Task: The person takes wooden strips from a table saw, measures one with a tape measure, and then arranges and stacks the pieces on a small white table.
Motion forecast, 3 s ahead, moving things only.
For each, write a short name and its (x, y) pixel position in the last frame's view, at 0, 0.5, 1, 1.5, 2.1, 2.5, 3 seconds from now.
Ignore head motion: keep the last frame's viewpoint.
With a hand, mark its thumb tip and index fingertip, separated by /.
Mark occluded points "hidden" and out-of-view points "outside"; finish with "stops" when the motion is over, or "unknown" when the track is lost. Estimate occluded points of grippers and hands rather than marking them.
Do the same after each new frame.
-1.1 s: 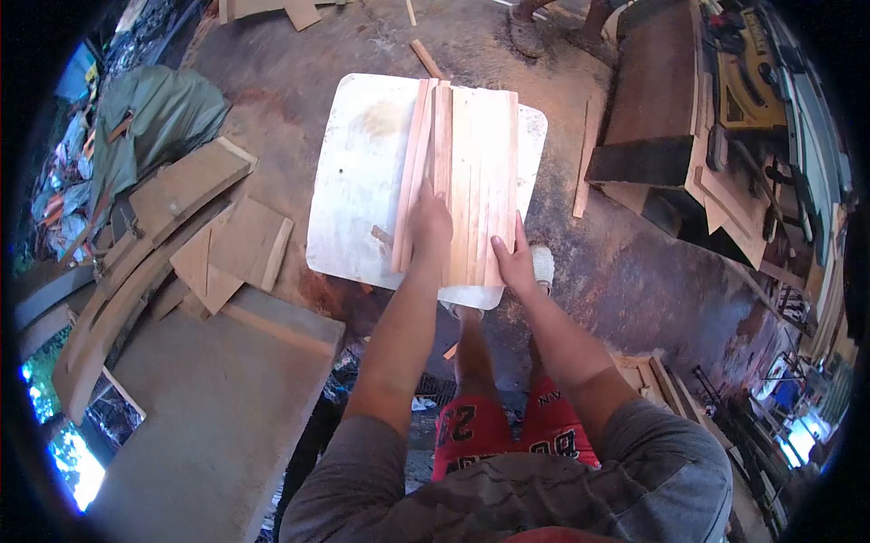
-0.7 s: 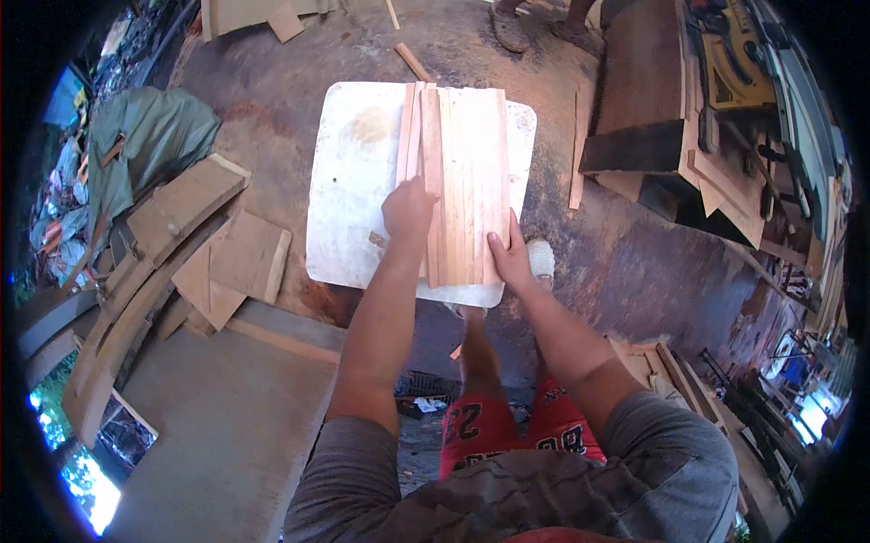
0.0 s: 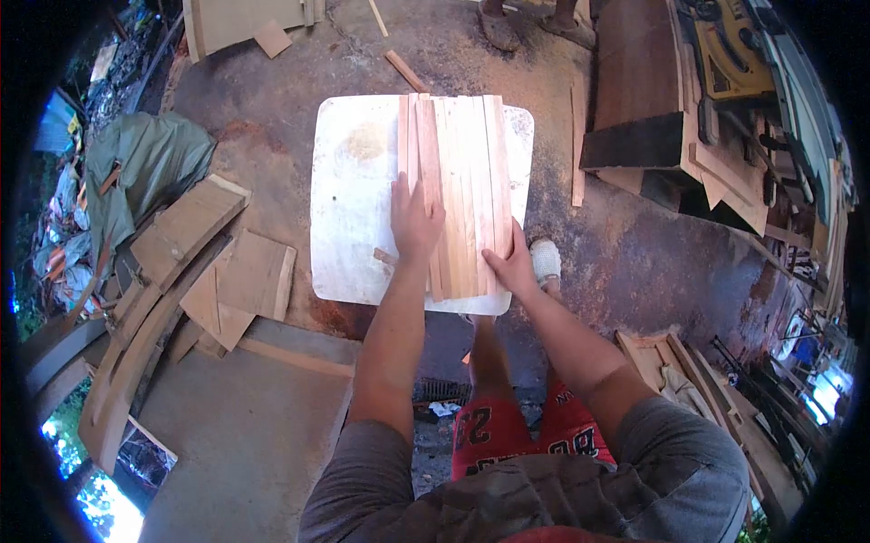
left hand: (433, 205)/(417, 181) (427, 204)/(413, 180) (428, 203)/(418, 210) (430, 199)/(419, 204) (430, 206)/(420, 211) (428, 201)/(417, 204) (431, 202)/(419, 174)
right hand: (487, 250)/(512, 217) (500, 241)/(512, 218) stops

